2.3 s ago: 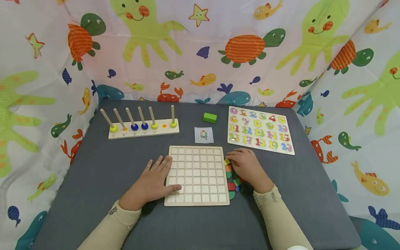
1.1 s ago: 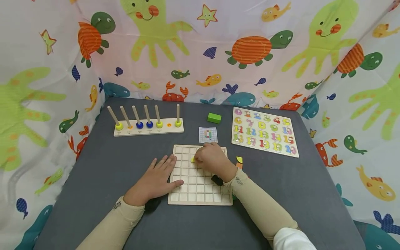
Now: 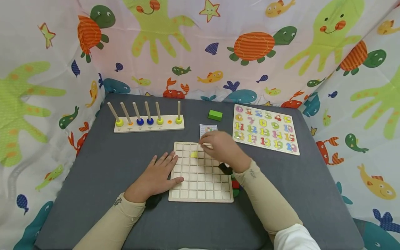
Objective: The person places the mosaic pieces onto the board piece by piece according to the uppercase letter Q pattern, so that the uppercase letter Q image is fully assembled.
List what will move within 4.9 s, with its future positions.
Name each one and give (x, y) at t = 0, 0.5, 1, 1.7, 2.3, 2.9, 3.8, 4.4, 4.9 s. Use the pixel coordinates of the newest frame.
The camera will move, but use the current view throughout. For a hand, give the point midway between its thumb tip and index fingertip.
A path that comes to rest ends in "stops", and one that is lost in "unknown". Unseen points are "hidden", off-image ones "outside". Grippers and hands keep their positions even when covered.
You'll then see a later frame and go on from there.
red square mosaic tile: hidden (248, 176) (248, 175) (201, 154) stops
yellow curved mosaic tile: (240, 157) (240, 157) (240, 157) (240, 157) (240, 157) (240, 157) (239, 157) (214, 155) (208, 155)
right hand: (203, 146) (245, 160) (245, 175) (202, 157) (201, 157) (240, 150) (240, 159) (215, 153) (207, 154)

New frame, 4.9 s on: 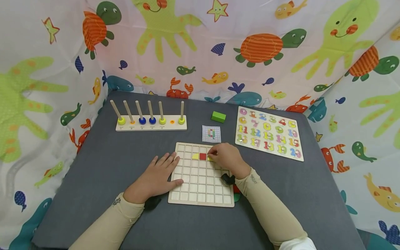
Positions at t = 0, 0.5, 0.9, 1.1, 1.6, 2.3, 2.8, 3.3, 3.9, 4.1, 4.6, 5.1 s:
orange square mosaic tile: (242, 167) (242, 167) (242, 167) (242, 167) (242, 168) (214, 162) (195, 163) stops
orange square mosaic tile: (235, 172) (235, 172) (235, 172) (235, 172) (235, 172) hidden hidden hidden (234, 172) (236, 170) (232, 168) (194, 171)
right hand: (209, 156) (210, 156) (238, 152) (242, 161) (243, 171) (214, 164) (197, 165) (201, 161) (235, 169) (238, 172) (233, 169) (199, 172)

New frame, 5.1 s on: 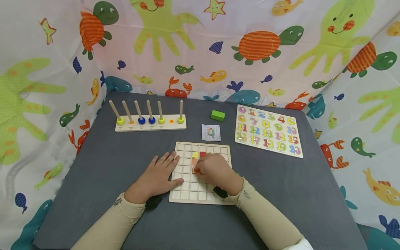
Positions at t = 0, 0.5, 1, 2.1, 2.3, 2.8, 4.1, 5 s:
green square mosaic tile: (242, 181) (242, 181) (242, 181) (229, 167) (213, 162) (210, 162) stops
green square mosaic tile: hidden hidden hidden hidden hidden hidden (245, 178) (209, 169)
right hand: (199, 171) (195, 172) (226, 160) (231, 167) (217, 163) (214, 163) (242, 179) (209, 171)

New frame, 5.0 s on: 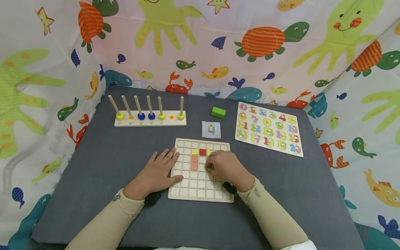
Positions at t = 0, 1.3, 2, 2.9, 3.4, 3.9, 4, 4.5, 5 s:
red square mosaic tile: (237, 184) (237, 184) (239, 184) (228, 179) (203, 175) stops
right hand: (209, 169) (238, 179) (242, 186) (230, 179) (207, 176) (211, 170) (218, 168) (244, 182) (234, 173)

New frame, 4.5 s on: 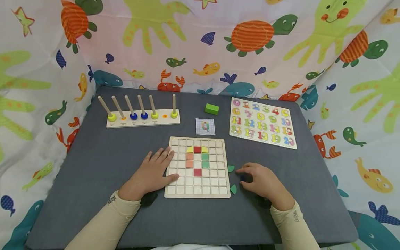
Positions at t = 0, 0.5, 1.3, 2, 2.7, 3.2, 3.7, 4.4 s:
green quarter-circle mosaic tile: (231, 168) (231, 168) (206, 173) stops
green quarter-circle mosaic tile: (234, 189) (234, 189) (234, 189) (234, 189) (234, 189) (234, 189) (233, 190) (226, 181)
right hand: (240, 177) (230, 169) (206, 174) (207, 175) (216, 181) (234, 195) (232, 192) (225, 182)

